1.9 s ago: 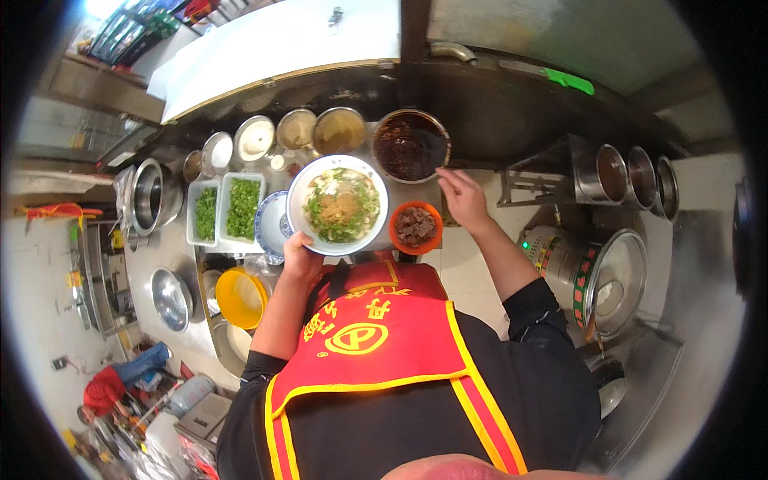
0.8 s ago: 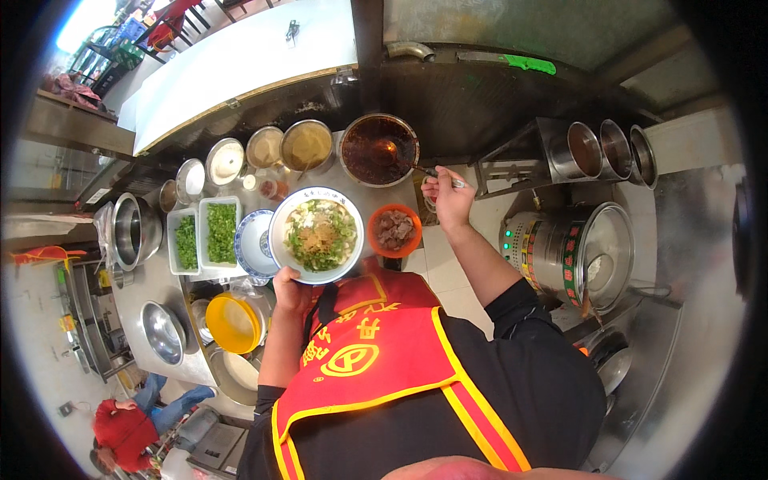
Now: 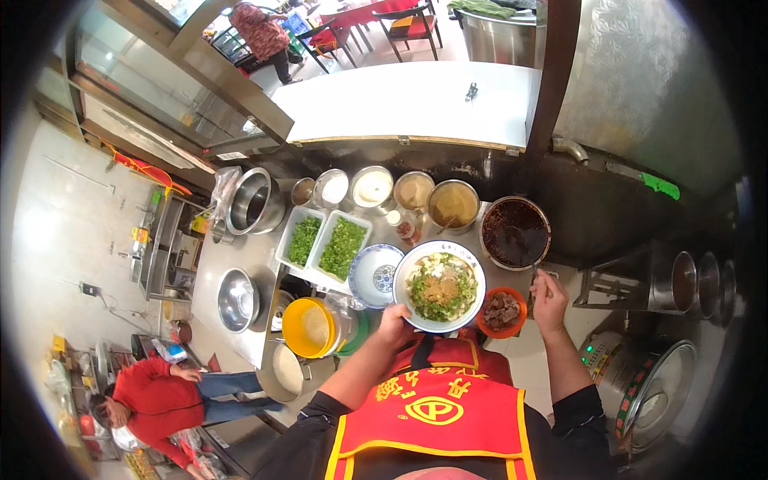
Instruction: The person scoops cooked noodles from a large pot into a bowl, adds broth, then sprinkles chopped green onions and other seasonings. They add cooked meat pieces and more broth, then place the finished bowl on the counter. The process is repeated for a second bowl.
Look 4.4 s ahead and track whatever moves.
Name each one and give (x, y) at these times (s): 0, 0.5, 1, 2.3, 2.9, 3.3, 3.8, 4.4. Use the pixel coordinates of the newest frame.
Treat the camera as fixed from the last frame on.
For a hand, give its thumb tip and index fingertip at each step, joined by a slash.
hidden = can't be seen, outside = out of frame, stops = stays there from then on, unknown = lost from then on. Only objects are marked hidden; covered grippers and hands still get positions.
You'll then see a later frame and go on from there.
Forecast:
white soup bowl with blue rim: (439, 286) (435, 287) (436, 281) (433, 284) (444, 272) (474, 260) (492, 236) (419, 283)
small chili oil ladle: (532, 264) (535, 263) (536, 257) (541, 258) (546, 249) (522, 278) (515, 283) (534, 254)
left hand: (407, 313)/(428, 294) (402, 316)/(431, 291) (403, 308)/(427, 285) (402, 308)/(419, 284) (415, 294)/(431, 278) (445, 279)/(459, 269) (465, 260)/(478, 236) (387, 305)/(401, 286)
right hand: (541, 278)/(540, 270) (559, 274)/(555, 272) (559, 265)/(553, 265) (556, 266)/(550, 262) (572, 260)/(564, 258) (558, 331)/(554, 317) (538, 344)/(540, 335) (556, 273)/(551, 266)

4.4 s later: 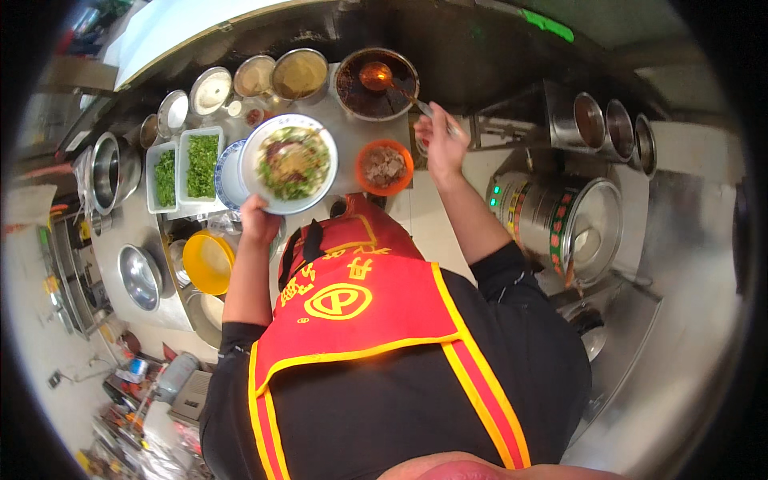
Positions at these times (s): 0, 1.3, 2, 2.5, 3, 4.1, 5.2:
white soup bowl with blue rim: (289, 163) (419, 188) (426, 206) (380, 225) (321, 223) (315, 206) (302, 180)
small chili oil ladle: (406, 95) (413, 122) stops
orange plastic bowl: (384, 167) (384, 167) (384, 167) (384, 167) (383, 161) (405, 172) (432, 195)
left hand: (264, 199)/(273, 174) (378, 204)/(398, 185) (393, 236)/(411, 203) (355, 258)/(368, 234) (303, 257)/(307, 236) (293, 240)/(301, 214) (284, 208)/(293, 190)
right hand: (438, 111)/(429, 105) (446, 274)/(444, 272) (433, 295)/(435, 293) (457, 215)/(453, 215) (406, 164)/(402, 163) (415, 175)/(412, 176) (416, 183)/(414, 185)

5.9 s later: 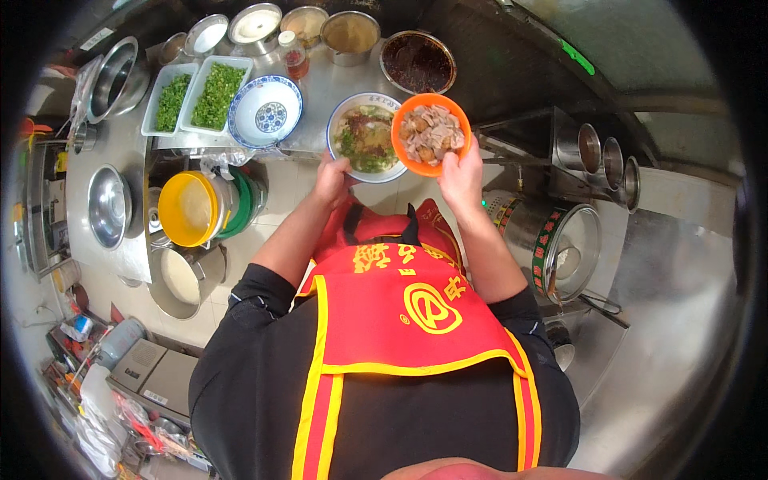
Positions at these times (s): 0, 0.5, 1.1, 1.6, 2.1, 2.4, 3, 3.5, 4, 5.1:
white soup bowl with blue rim: (368, 138) (376, 139) (368, 137) (322, 142) (389, 141) (492, 165) (542, 204) (548, 213) (557, 212) (555, 211)
orange plastic bowl: (431, 134) (410, 127) (412, 127) (406, 144) (434, 144) (450, 145) hidden hidden hidden hidden
long steel ladle with wooden handle: (561, 265) (561, 265) (561, 265) (561, 265) (561, 265) (557, 248) (577, 244) (568, 265) (562, 266) (558, 266)
left hand: (349, 167)/(350, 139) (356, 166)/(353, 138) (340, 163)/(359, 148) (287, 173)/(300, 146) (349, 152)/(374, 129) (474, 167)/(481, 152) (535, 186)/(532, 192) (544, 193)/(542, 200) (552, 196)/(551, 202) (550, 197)/(547, 204)
right hand: (451, 153)/(458, 129) (436, 142)/(451, 110) (441, 151)/(459, 112) (411, 161)/(410, 155) (483, 224)/(482, 219) (542, 260)/(540, 262) (541, 275)/(551, 276) (541, 283)/(533, 282) stops

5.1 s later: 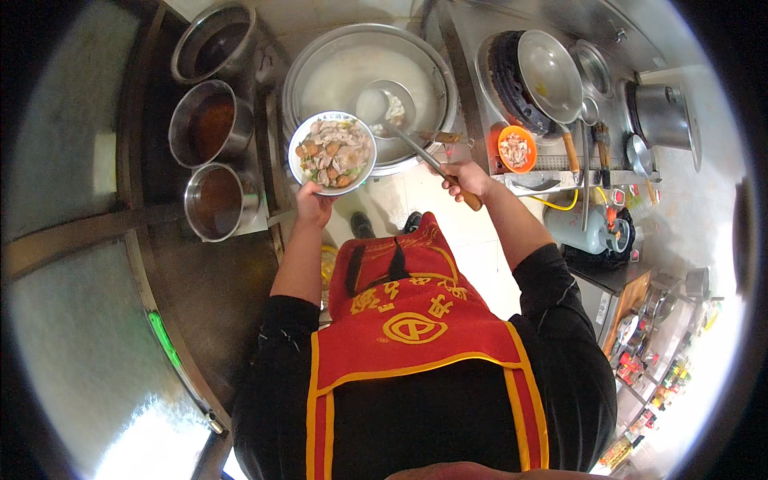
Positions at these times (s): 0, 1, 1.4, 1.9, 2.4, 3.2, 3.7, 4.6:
long steel ladle with wooden handle: (413, 145) (436, 164) (436, 173) (430, 191) (431, 191) (423, 160) (419, 149) (439, 162)
left hand: (319, 184)/(326, 164) (321, 178)/(330, 160) (328, 178)/(336, 160) (331, 174)/(335, 160) (331, 174)/(336, 161) (319, 178)/(323, 166) (320, 182)/(321, 167) (314, 173)/(324, 164)
right hand: (441, 166)/(439, 176) (485, 210)/(473, 216) (491, 225)/(477, 227) (490, 246)/(478, 248) (490, 256)/(481, 254) (451, 192)/(452, 205) (447, 171)/(448, 180) (483, 200)/(474, 208)

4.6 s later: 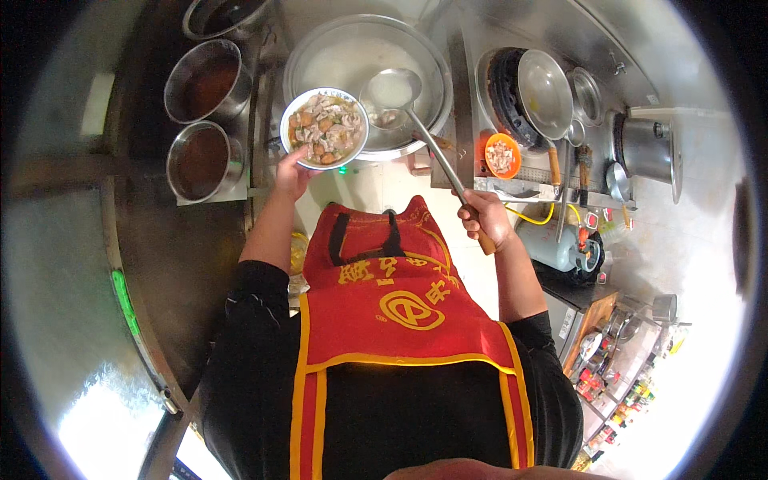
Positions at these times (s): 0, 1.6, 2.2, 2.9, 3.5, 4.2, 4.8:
long steel ladle with wooden handle: (432, 146) (435, 157) (431, 147) (419, 155) (407, 141) (425, 150) (425, 170)
right hand: (467, 191)/(457, 198) (474, 225)/(463, 230) (468, 216)/(459, 223) (439, 195)/(438, 207) (427, 168)/(428, 175) (452, 197)/(447, 206) (467, 233)/(456, 239)

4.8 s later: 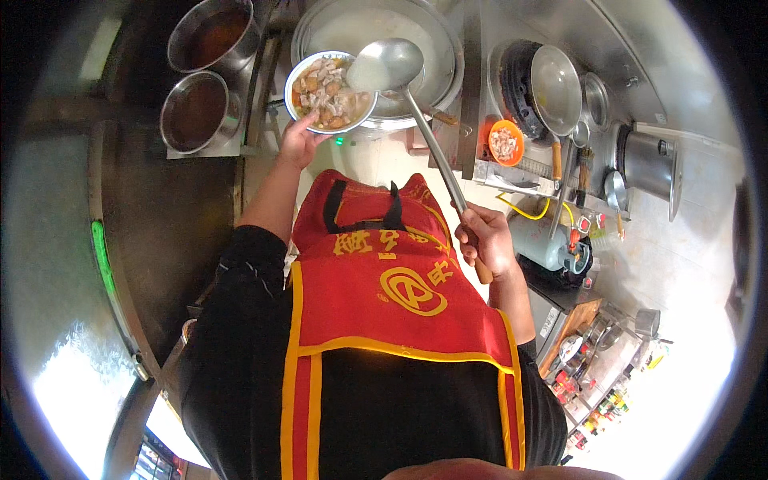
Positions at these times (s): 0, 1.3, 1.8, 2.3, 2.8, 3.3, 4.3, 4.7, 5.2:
white soup bowl with blue rim: (330, 92) (331, 93) (331, 94) (312, 114) (200, 276) (171, 415) (149, 422) (171, 449) (171, 449)
long steel ladle with wooden handle: (431, 140) (432, 138) (450, 156) (464, 117) (446, 69) (440, 39) (442, 40) (495, 92) (557, 126)
left hand: (314, 113)/(317, 104) (314, 113)/(317, 103) (313, 116)/(316, 105) (296, 142)/(304, 131) (219, 320)/(208, 292) (199, 442)/(186, 422) (166, 445)/(159, 430) (194, 433)/(190, 419) (328, 237)/(307, 226)
right hand: (467, 209)/(455, 214) (470, 231)/(464, 219) (461, 223)/(459, 213) (473, 186)/(474, 176) (454, 104)/(454, 116) (441, 64)/(441, 77) (442, 60)/(439, 75) (485, 139)/(480, 141) (546, 148)/(545, 151)

